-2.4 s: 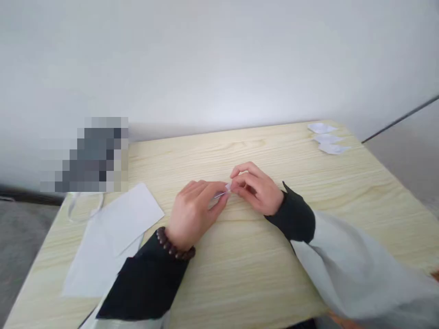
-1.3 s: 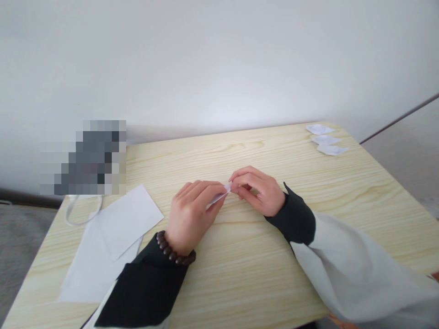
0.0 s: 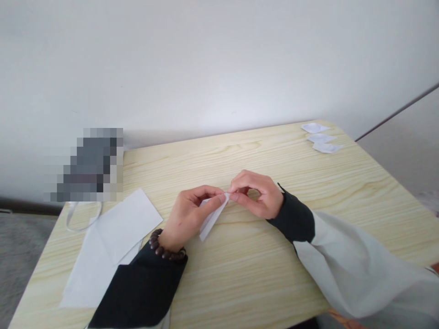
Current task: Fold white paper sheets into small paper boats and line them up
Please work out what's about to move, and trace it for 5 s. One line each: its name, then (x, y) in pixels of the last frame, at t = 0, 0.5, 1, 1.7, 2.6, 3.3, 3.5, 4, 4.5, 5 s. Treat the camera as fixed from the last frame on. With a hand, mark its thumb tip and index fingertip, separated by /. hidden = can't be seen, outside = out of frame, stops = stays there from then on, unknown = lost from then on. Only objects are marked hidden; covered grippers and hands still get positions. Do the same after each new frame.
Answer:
small folded white paper: (215, 213) (212, 216) (214, 212) (227, 189) (233, 179) (230, 192) (229, 194) (230, 191) stops
left hand: (228, 196)/(228, 199) (226, 197)/(225, 202) (231, 199)/(228, 203) (228, 204)/(229, 206) (226, 197)/(228, 199) (230, 203)/(223, 177) (231, 206)/(227, 185) (234, 205)/(233, 184) (234, 205)/(230, 184) (230, 200)/(224, 179)
right hand: (232, 198)/(230, 195) (232, 200)/(229, 199) (231, 201)/(234, 208) (243, 179)/(251, 191) (252, 170)/(254, 180) (241, 180)/(248, 190) (238, 184)/(244, 193) (228, 202)/(238, 200) (230, 200)/(236, 203) (233, 194)/(239, 199)

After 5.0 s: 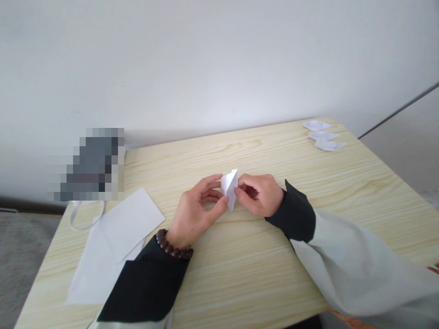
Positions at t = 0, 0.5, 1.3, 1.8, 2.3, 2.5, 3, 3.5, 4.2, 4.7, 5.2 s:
small folded white paper: (230, 188) (227, 186) (225, 192) (223, 190) (225, 194) (225, 194) (226, 198) (225, 194) stops
left hand: (232, 198)/(225, 177) (230, 202)/(225, 173) (226, 193)/(220, 176) (215, 191)/(226, 176) (221, 184)/(223, 184) stops
right hand: (234, 192)/(241, 197) (227, 195)/(237, 202) (234, 188)/(229, 184) (240, 186)/(226, 188) (237, 193)/(228, 181) (237, 197)/(230, 185) (236, 193)/(228, 193) (237, 192)/(228, 189) stops

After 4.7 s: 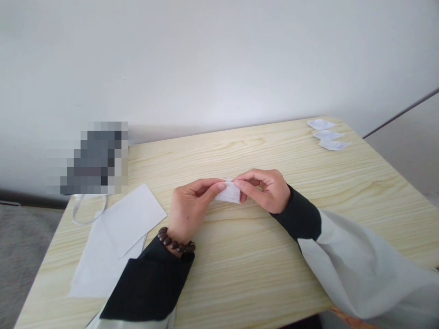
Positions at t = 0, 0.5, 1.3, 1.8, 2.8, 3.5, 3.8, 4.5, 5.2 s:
small folded white paper: (230, 192) (228, 191) (228, 185) (229, 186) (229, 179) (228, 178) (227, 180) (227, 184) (224, 187)
right hand: (236, 185)/(234, 187) (236, 184)/(233, 185) (237, 180)/(236, 182) (238, 179)/(237, 180) (240, 174)/(241, 175) (240, 175)/(240, 176) (239, 176)/(239, 178) (237, 179)/(237, 181) (234, 182)/(236, 182)

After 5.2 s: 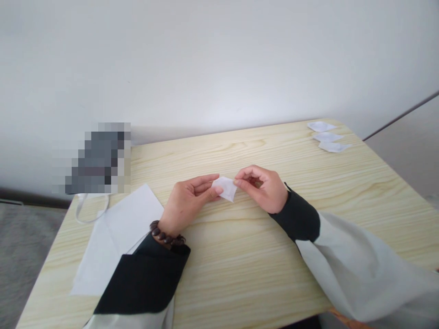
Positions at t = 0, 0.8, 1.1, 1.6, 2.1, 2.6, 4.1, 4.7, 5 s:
left hand: (225, 187)/(222, 178) (228, 200)/(231, 189) (228, 196)/(230, 188) (231, 206)/(229, 188) (230, 199)/(232, 190) (225, 190)/(226, 187) (220, 190)/(218, 194) (220, 189)/(216, 194) (219, 190)/(214, 181)
right hand: (235, 182)/(236, 182) (236, 186)/(236, 188) (234, 187)/(236, 189) (235, 196)/(233, 191) (235, 190)/(231, 192) (233, 188)/(233, 190) (230, 184)/(234, 189) (230, 185)/(236, 186) (232, 186)/(237, 184)

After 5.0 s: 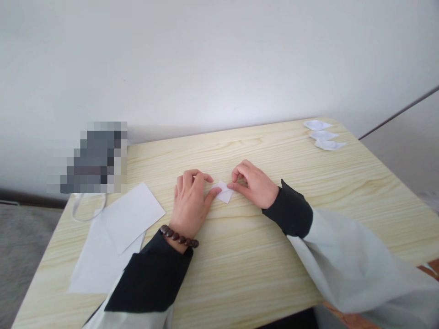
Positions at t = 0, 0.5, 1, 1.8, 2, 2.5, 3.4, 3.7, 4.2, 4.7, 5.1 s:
small folded white paper: (223, 191) (222, 191) (223, 188) (222, 186) (222, 185) (224, 177) (224, 189) (222, 192) (226, 192) (226, 190) (222, 188)
left hand: (216, 188)/(211, 180) (218, 187)/(216, 181) (220, 191)/(219, 180) (221, 186)/(221, 183) (221, 185)/(220, 184) (215, 183)/(220, 174) (220, 188)/(220, 188) (218, 190)/(224, 187) (221, 190)/(224, 189) (221, 189)/(221, 189) (218, 184)/(217, 186)
right hand: (229, 184)/(234, 183) (227, 186)/(231, 183) (235, 182)/(231, 178) (230, 184)/(232, 191) (229, 184)/(232, 191) (233, 179)/(229, 177) (231, 185)/(226, 185) (235, 189)/(223, 191) (233, 190)/(224, 190) (242, 187)/(233, 186) (228, 185)/(227, 186)

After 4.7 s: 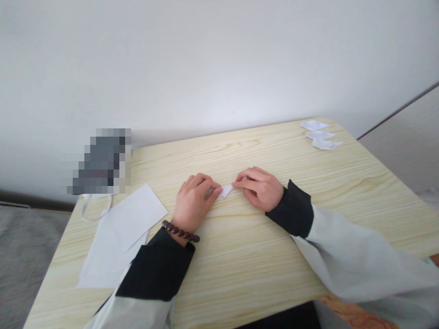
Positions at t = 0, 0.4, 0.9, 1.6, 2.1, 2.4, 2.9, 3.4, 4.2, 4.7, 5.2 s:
small folded white paper: (226, 190) (221, 188) (219, 186) (221, 187) (221, 189) (218, 181) (218, 185) (221, 189) stops
left hand: (220, 189)/(220, 189) (217, 184)/(216, 186) (220, 186)/(217, 183) (223, 188)/(222, 185) (219, 189)/(224, 198) (220, 181)/(220, 178) (221, 183)/(224, 180) (223, 188)/(225, 178) (218, 192)/(219, 179) (213, 191)/(217, 176) (215, 188)/(218, 183)
right hand: (240, 187)/(232, 186) (227, 185)/(226, 186) (228, 182)/(227, 187) (230, 185)/(227, 189) (229, 187)/(226, 191) (230, 184)/(222, 181) (225, 191)/(223, 191) (227, 190)/(228, 191) (227, 190)/(230, 192) (228, 187)/(231, 189) (230, 185)/(232, 189)

